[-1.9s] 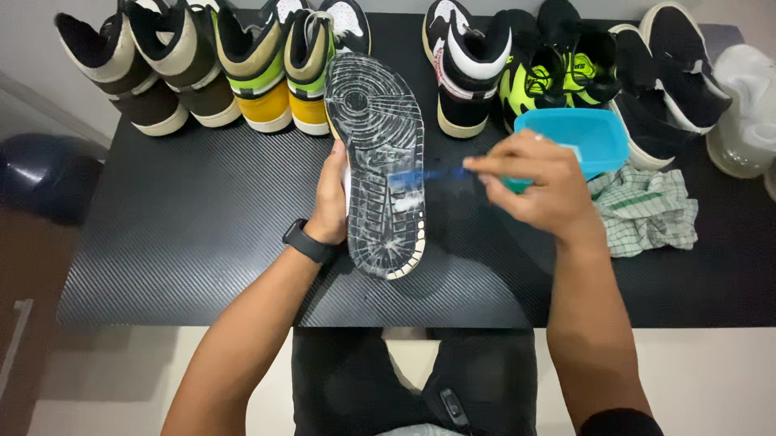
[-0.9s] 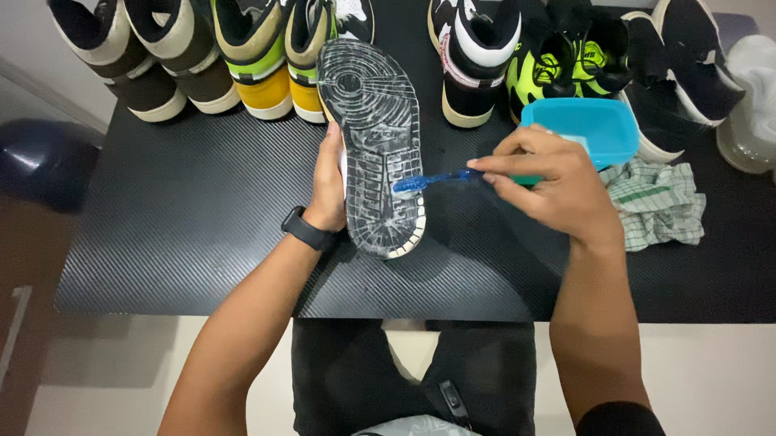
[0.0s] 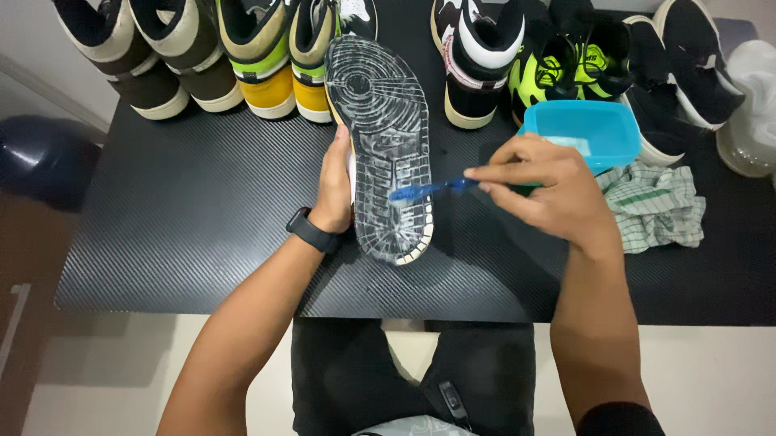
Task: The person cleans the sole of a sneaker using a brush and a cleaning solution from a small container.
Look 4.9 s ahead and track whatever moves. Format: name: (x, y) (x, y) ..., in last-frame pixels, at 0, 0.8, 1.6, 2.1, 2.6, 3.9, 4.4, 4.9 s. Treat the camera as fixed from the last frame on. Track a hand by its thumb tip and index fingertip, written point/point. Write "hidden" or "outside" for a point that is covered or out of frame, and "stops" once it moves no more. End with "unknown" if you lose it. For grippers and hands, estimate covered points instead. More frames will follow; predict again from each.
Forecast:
blue toothbrush: (456, 184) (439, 172) (457, 137) (440, 151) (473, 141) (466, 211) (455, 214) (443, 208)
left hand: (346, 132)/(379, 121) (358, 138)/(394, 134) (357, 139)/(392, 132) (353, 133)/(388, 120) (346, 133)/(380, 120) (347, 132)/(381, 116) (354, 132)/(389, 128) (354, 135)/(391, 133)
right hand: (485, 187)/(471, 180) (467, 177)/(453, 171) (484, 150)/(471, 138) (467, 162)/(455, 152) (499, 152)/(485, 144) (473, 203)/(473, 200) (462, 211)/(460, 207) (454, 208)/(458, 198)

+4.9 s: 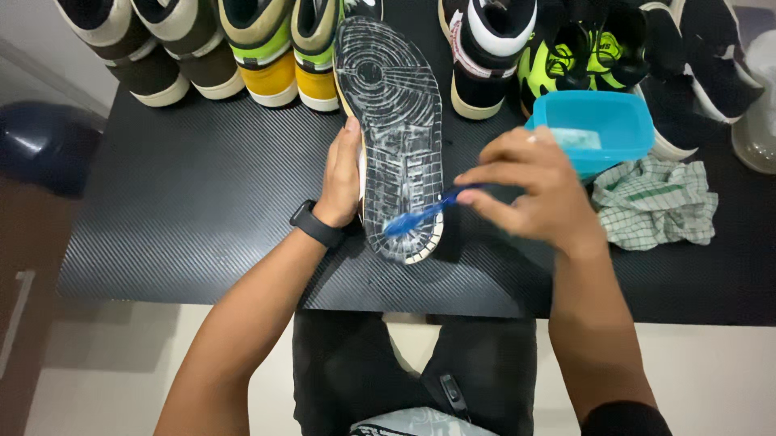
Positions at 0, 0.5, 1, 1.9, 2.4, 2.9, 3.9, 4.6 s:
sneaker with black sole: (398, 139) (400, 141) (399, 142) (413, 159) (419, 168) (416, 166) (424, 169) (421, 170)
blue toothbrush: (447, 200) (451, 150) (477, 119) (473, 114) (482, 103) (486, 85) (475, 71) (490, 85)
left hand: (357, 123)/(394, 121) (356, 126)/(392, 118) (359, 128)/(393, 120) (377, 143)/(411, 145) (390, 149)/(420, 165) (382, 145)/(413, 157) (390, 145)/(420, 154) (380, 148)/(411, 156)
right hand: (459, 200)/(463, 190) (472, 158)/(463, 152) (498, 136)/(485, 123) (505, 130)/(486, 115) (514, 125)/(494, 103) (518, 114)/(497, 91) (512, 99)/(485, 77) (529, 102)/(501, 86)

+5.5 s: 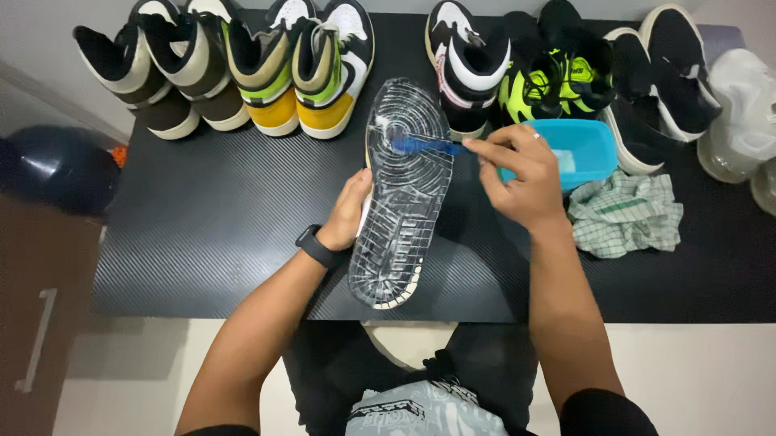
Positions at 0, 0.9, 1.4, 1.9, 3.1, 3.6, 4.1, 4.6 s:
sneaker with black sole: (404, 194) (399, 186) (398, 186) (400, 187) (393, 184) (392, 183) (399, 186) (398, 190)
blue toothbrush: (453, 148) (450, 144) (452, 144) (470, 127) (478, 149) (472, 152) (464, 135) (486, 133)
left hand: (373, 177)/(395, 181) (363, 169)/(392, 174) (363, 167)/(398, 167) (369, 172)/(396, 181) (360, 168)/(393, 169) (357, 162)/(390, 163) (363, 172)/(388, 179) (369, 174)/(400, 184)
right hand: (489, 158)/(466, 147) (483, 159)/(460, 147) (484, 160)/(463, 146) (498, 149)/(481, 131) (506, 158)/(488, 150) (499, 161)/(484, 154) (490, 153)/(474, 139) (513, 149)/(497, 137)

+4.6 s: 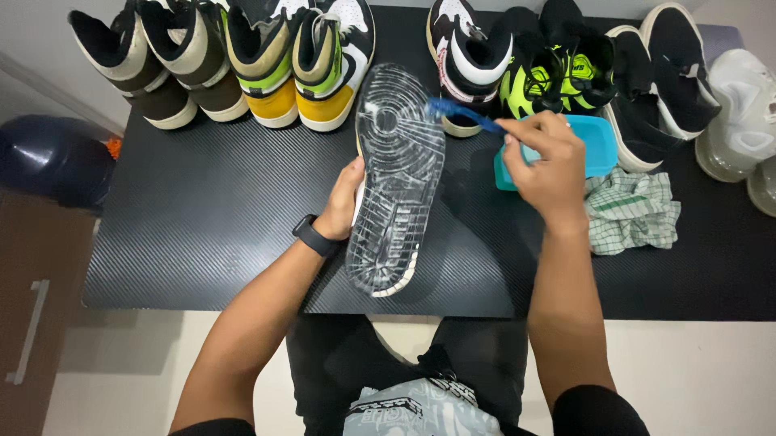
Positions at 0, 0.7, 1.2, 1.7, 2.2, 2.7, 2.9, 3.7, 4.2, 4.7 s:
sneaker with black sole: (398, 180) (412, 206) (413, 205) (393, 176) (385, 164) (388, 165) (386, 166) (386, 164) (382, 162) (378, 158)
blue toothbrush: (487, 124) (487, 112) (473, 122) (462, 134) (452, 152) (453, 154) (454, 151) stops
left hand: (368, 164)/(399, 175) (389, 187)/(410, 192) (393, 182)/(411, 179) (362, 155)/(396, 161) (350, 147)/(386, 143) (352, 151)/(387, 146) (348, 151)/(380, 146) (350, 149)/(383, 140) (344, 142)/(382, 134) (337, 136)/(377, 127)
right hand: (514, 140)/(499, 127) (513, 132)/(496, 118) (500, 140)/(484, 128) (488, 151)/(472, 138) (481, 164)/(466, 155) (483, 166)/(468, 158) (482, 167)/(465, 154) (492, 161)/(470, 149) (485, 160)/(468, 149) (484, 159)/(468, 149)

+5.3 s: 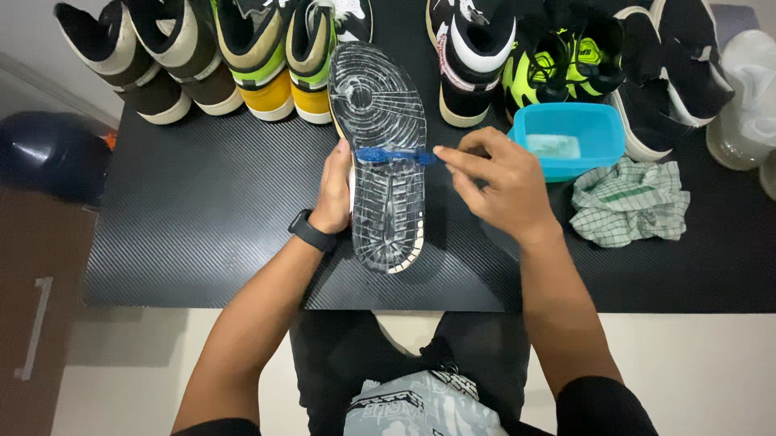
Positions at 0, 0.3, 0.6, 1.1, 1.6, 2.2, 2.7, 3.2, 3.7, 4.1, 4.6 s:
blue toothbrush: (424, 156) (443, 164) (424, 165) (418, 186) (415, 203) (420, 160) (428, 205) (439, 210) (452, 207) (461, 170) (449, 159)
left hand: (347, 142)/(380, 133) (349, 140)/(383, 135) (350, 148)/(380, 139) (346, 139)/(378, 129) (338, 136)/(375, 126) (342, 136)/(377, 125) (344, 136)/(380, 125) (341, 133)/(372, 120) (331, 127)/(366, 115) (331, 130)/(365, 121) (346, 138)/(383, 128)
right hand: (456, 166)/(438, 159) (475, 167)/(457, 163) (458, 170)/(436, 165) (448, 188)/(432, 186) (447, 200)/(429, 203) (453, 175)/(436, 167) (457, 202)/(443, 203) (465, 206)/(451, 205) (475, 205)/(467, 202) (490, 173)/(476, 164) (477, 167)/(464, 158)

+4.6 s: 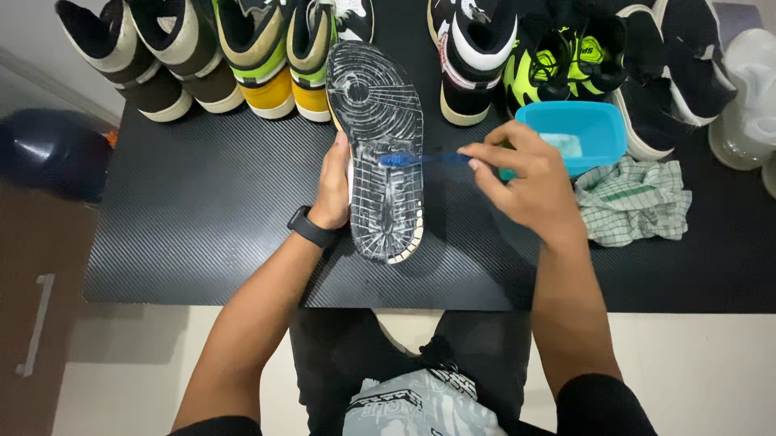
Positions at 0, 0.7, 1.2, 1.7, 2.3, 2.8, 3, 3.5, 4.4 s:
sneaker with black sole: (382, 151) (385, 154) (391, 158) (380, 152) (387, 157) (395, 166) (401, 173) (410, 186) (409, 184)
blue toothbrush: (449, 157) (458, 165) (435, 168) (474, 150) (481, 127) (462, 135) (462, 128) (456, 128) (452, 136)
left hand: (346, 136)/(383, 125) (347, 138)/(382, 131) (353, 146)/(384, 144) (340, 134)/(379, 127) (349, 142)/(388, 139) (362, 154)/(394, 164) (363, 160)/(386, 172) (379, 165)/(404, 181) (376, 168)/(402, 181)
right hand: (477, 165)/(464, 156) (486, 168)/(473, 160) (462, 176)/(451, 170) (500, 153)/(489, 146) (505, 140)/(495, 130) (485, 145)/(477, 135) (482, 143)/(475, 131) (481, 143)/(470, 129) (479, 147)/(468, 136)

